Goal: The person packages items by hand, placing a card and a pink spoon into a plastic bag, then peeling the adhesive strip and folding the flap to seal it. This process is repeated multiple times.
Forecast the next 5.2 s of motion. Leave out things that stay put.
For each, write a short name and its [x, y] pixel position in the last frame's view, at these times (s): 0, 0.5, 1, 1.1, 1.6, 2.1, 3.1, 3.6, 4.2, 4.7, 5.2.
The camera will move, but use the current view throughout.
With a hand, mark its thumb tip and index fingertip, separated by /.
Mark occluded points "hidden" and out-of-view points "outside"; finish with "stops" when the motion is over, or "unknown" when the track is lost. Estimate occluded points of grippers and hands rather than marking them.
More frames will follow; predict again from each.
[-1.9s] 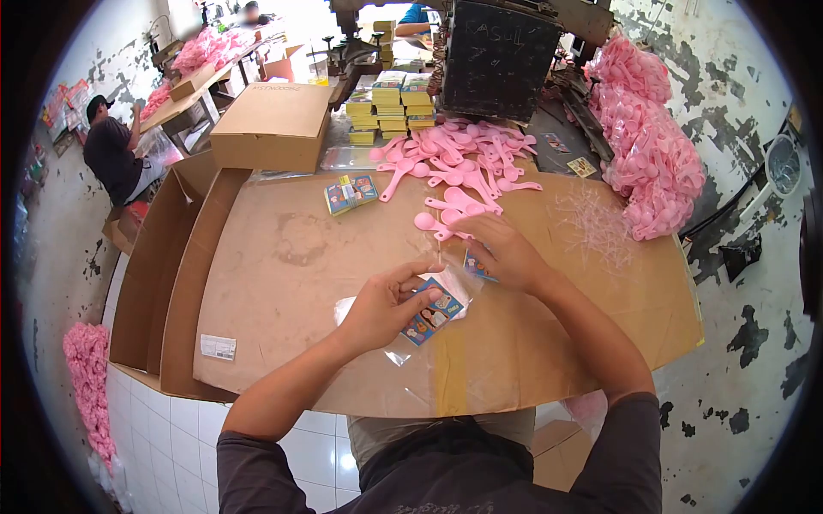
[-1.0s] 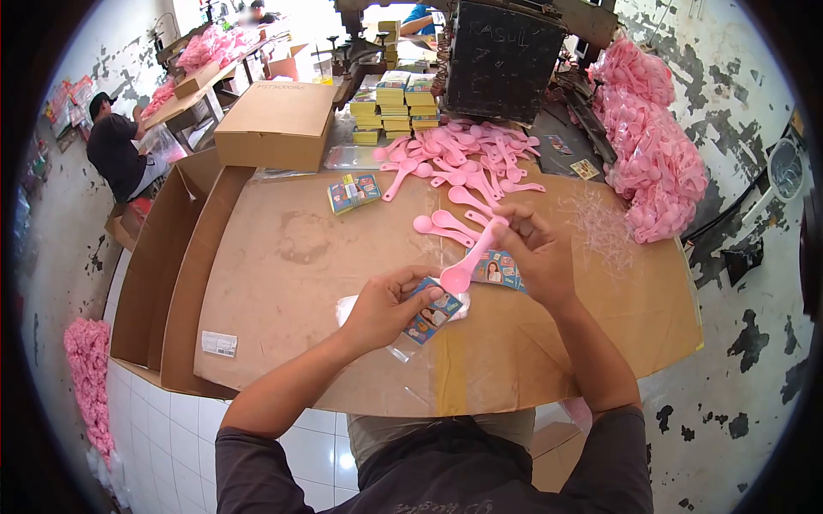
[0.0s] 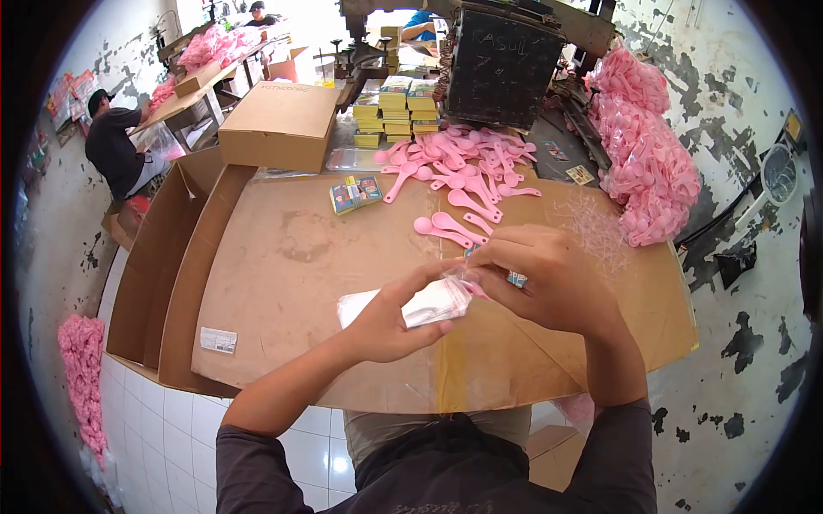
pink plastic spoon: [471, 289] [442, 291] [442, 288] [442, 288] [442, 286] [446, 276] [455, 337] [300, 265] [180, 194] hidden hidden
blue printed card with yellow back: [433, 327] [436, 327] [442, 331] [439, 332] [439, 319] [447, 304] [454, 310] [452, 292] [180, 194] hidden hidden
clear plastic bag: [453, 288] [437, 314] [442, 319] [440, 321] [440, 307] [447, 302] [454, 309] [452, 292] [180, 194] hidden hidden
left hand: [447, 321]/[459, 266] [441, 290]/[445, 259] [446, 306]/[450, 265] [441, 300]/[444, 262] [429, 275]/[428, 246] [432, 272]/[437, 250] [431, 279]/[444, 273] [431, 269]/[439, 251] [191, 195]/[210, 185] [420, 292]/[417, 273] [422, 279]/[418, 271]
right hand: [481, 277]/[481, 268] [468, 267]/[470, 250] [467, 252]/[471, 244] [500, 229]/[502, 231] [607, 225]/[605, 205] [461, 284]/[452, 266] [478, 281]/[467, 276] [469, 294]/[457, 273] [523, 266]/[519, 243] [511, 276]/[513, 251] [516, 265]/[516, 254]

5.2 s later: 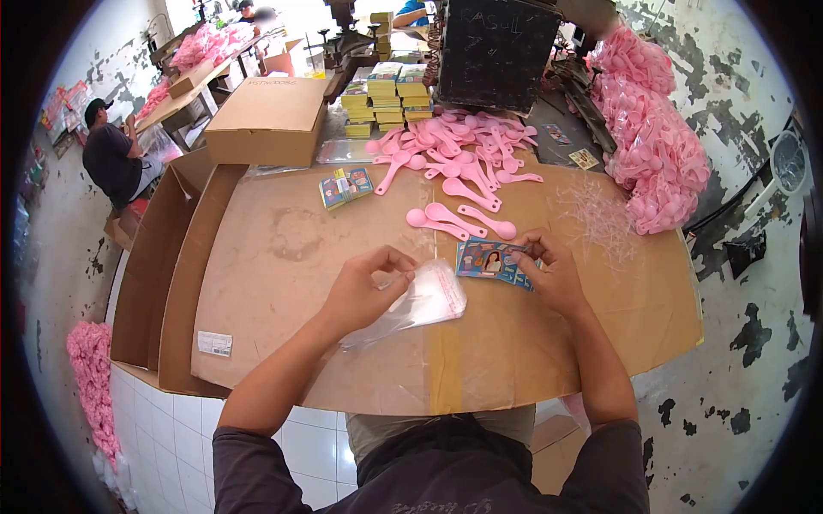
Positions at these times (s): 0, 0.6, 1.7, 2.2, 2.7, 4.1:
pink plastic spoon: [450, 217] [450, 217] [454, 244] [455, 276] [433, 306] hidden
blue printed card with yellow back: [484, 260] [468, 274] [408, 294] [418, 313] [422, 322] [443, 319]
clear plastic bag: [405, 302] [404, 299] [404, 302] [416, 317] [420, 326] [441, 305]
left hand: [413, 277]/[408, 268] [424, 284]/[422, 251] [411, 270]/[415, 250] [427, 289]/[435, 272] [430, 294]/[442, 278] [427, 292]/[434, 259]
right hand: [515, 259]/[515, 247] [497, 268]/[491, 248] [469, 239]/[465, 233] [454, 266]/[448, 254] [436, 272]/[418, 248] [443, 266]/[441, 250]

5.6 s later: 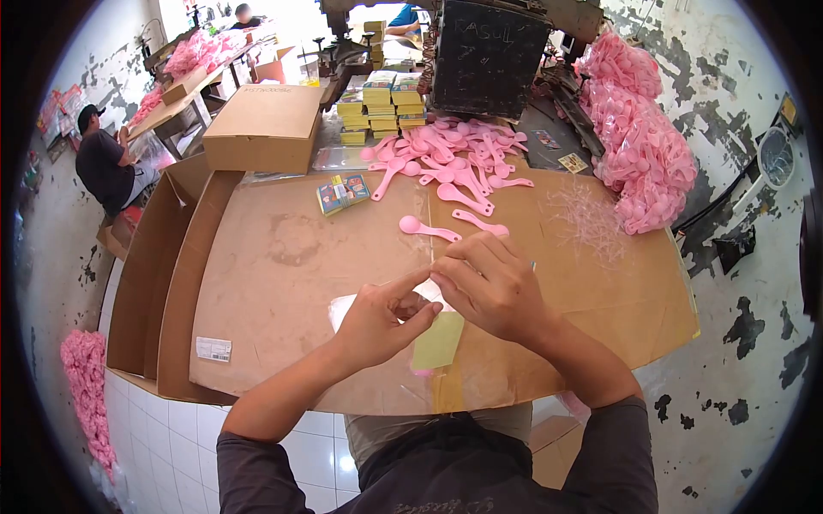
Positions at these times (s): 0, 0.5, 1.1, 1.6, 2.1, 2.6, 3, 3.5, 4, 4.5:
pink plastic spoon: [423, 370] [416, 363] [440, 340] [447, 333] [444, 342] [444, 348] [439, 335] [246, 165] hidden hidden
blue printed card with yellow back: [437, 341] [434, 336] [438, 312] [445, 304] [447, 312] [446, 313] [440, 299] [221, 165] hidden hidden
clear plastic bag: [436, 328] [434, 323] [437, 304] [445, 303] [447, 311] [446, 315] [440, 302] [228, 165] hidden hidden
left hand: [431, 310]/[435, 264] [429, 308]/[433, 268] [422, 280]/[423, 251] [425, 279]/[430, 261] [424, 289]/[433, 277] [424, 287]/[432, 281] [415, 276]/[425, 264] [202, 193]/[226, 171] [407, 296]/[404, 275] [400, 277]/[401, 264]
right hand: [444, 277]/[444, 266] [455, 264]/[461, 255] [555, 230]/[554, 204] [459, 282]/[448, 268] [467, 282]/[460, 276] [468, 285]/[459, 281] [464, 301]/[449, 286] [506, 246]/[496, 234] [505, 271]/[507, 250] [504, 256]/[503, 238]

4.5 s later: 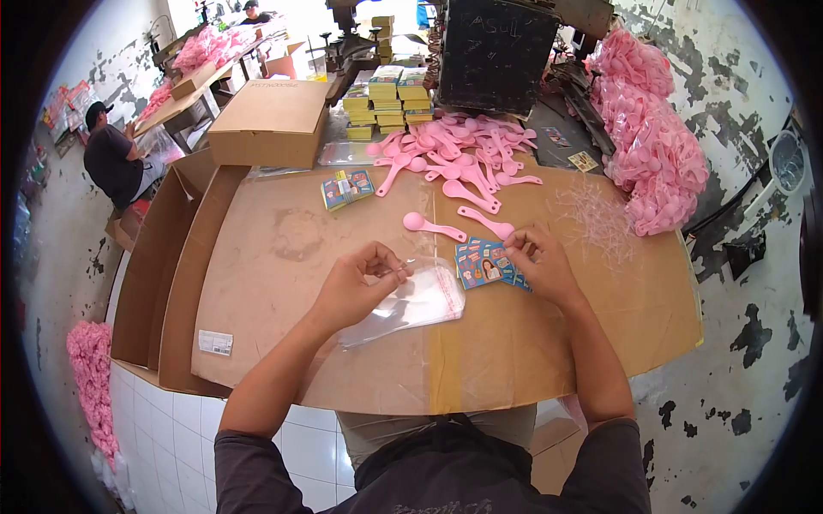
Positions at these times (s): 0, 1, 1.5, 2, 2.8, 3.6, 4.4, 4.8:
pink plastic spoon: [431, 226] [431, 226] [431, 226] [431, 226] [460, 235] [411, 334] [432, 289] [429, 287]
blue printed card with yellow back: [486, 266] [466, 287] [456, 292] [440, 306] [402, 292] [409, 341] [423, 326] [420, 328]
clear plastic bag: [403, 301] [422, 307] [419, 311] [427, 319] [397, 301] [408, 333] [425, 312] [421, 319]
left hand: [401, 275]/[402, 262] [428, 299]/[431, 297] [431, 305]/[433, 301] [431, 306]/[433, 302] [408, 272]/[415, 263] [417, 303]/[438, 291] [414, 286]/[433, 267] [417, 299]/[417, 253]
right hand: [509, 255]/[508, 237] [475, 281]/[474, 263] [475, 281]/[474, 263] [452, 292]/[456, 273] [481, 224]/[474, 227] [444, 299]/[427, 290] [444, 266]/[443, 245] [432, 278]/[429, 256]

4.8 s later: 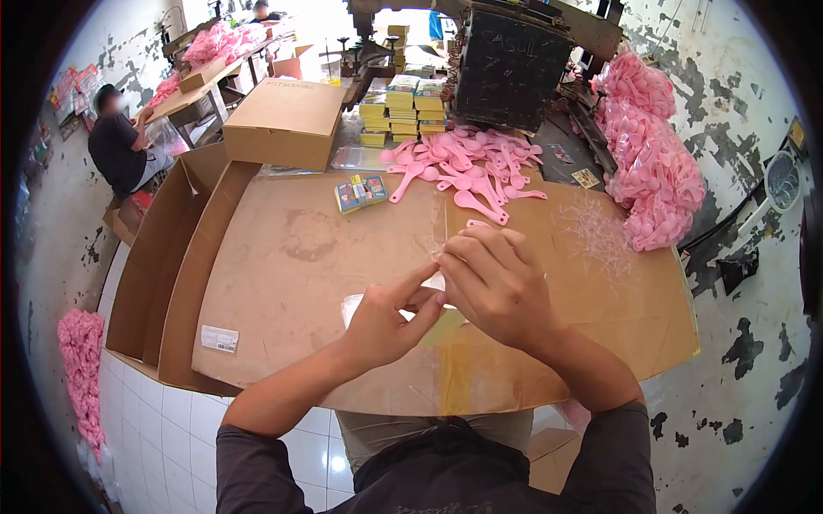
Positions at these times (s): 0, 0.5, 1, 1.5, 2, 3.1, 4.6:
pink plastic spoon: [448, 290] [444, 288] [448, 286] [450, 335] [456, 348] [441, 315] hidden
blue printed card with yellow back: [444, 326] [439, 317] [445, 318] [458, 306] [462, 313] [440, 273] hidden
clear plastic bag: [444, 319] [440, 304] [446, 308] [458, 306] [462, 316] [440, 276] hidden
blue printed card with yellow back: [489, 266] [489, 266] [489, 266] hidden hidden hidden [511, 253]
clear plastic bag: hidden hidden hidden hidden hidden [409, 323] [422, 305]
left hand: [436, 300]/[439, 257] [429, 279]/[445, 259] [433, 277]/[439, 253] [437, 282]/[444, 274] [430, 281]/[443, 277] [422, 279]/[427, 271] [418, 279]/[416, 268]
right hand: [454, 280]/[454, 259] [604, 210]/[598, 205] [521, 269]/[516, 246] [477, 282]/[469, 274] [493, 281]/[480, 277] [493, 274]/[482, 253] [522, 256]/[527, 246]

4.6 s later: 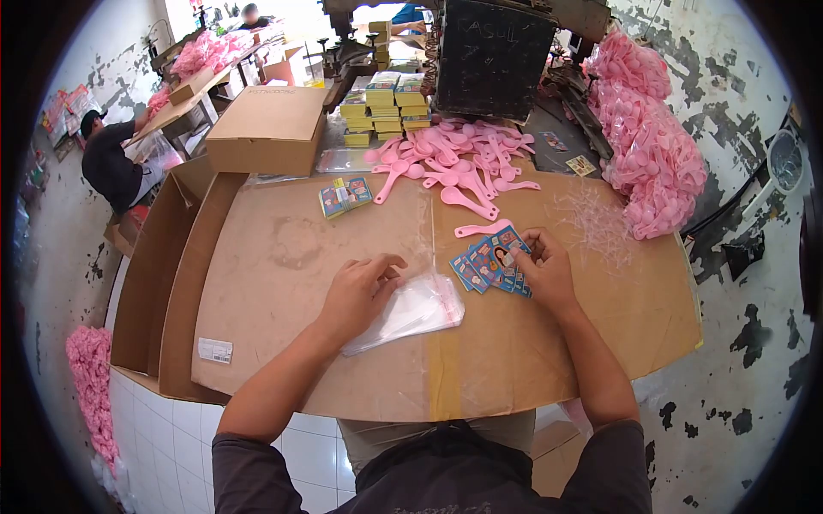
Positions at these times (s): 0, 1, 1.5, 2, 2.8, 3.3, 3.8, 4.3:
pink plastic spoon: [486, 229] [486, 229] [486, 229] [486, 229] [470, 232] [459, 248] [406, 333] [432, 310]
blue printed card with yellow back: [500, 251] [468, 269] [468, 284] [467, 281] [416, 308] [421, 310] [425, 319] [439, 322]
clear plastic bag: [408, 310] [402, 293] [405, 309] [404, 310] [413, 312] [415, 317] [418, 326] [434, 312]
left hand: [402, 284]/[399, 272] [402, 279]/[399, 262] [421, 301]/[418, 264] [419, 298]/[415, 260] [422, 302]/[427, 275] [424, 302]/[431, 279] [426, 307]/[438, 286] [423, 329]/[436, 286]
right hand: [512, 253]/[517, 243] [490, 272]/[485, 264] [491, 278]/[488, 268] [490, 280]/[487, 271] [474, 240]/[467, 230] [477, 220]/[475, 183] [459, 255]/[444, 248] [464, 288]/[461, 278]

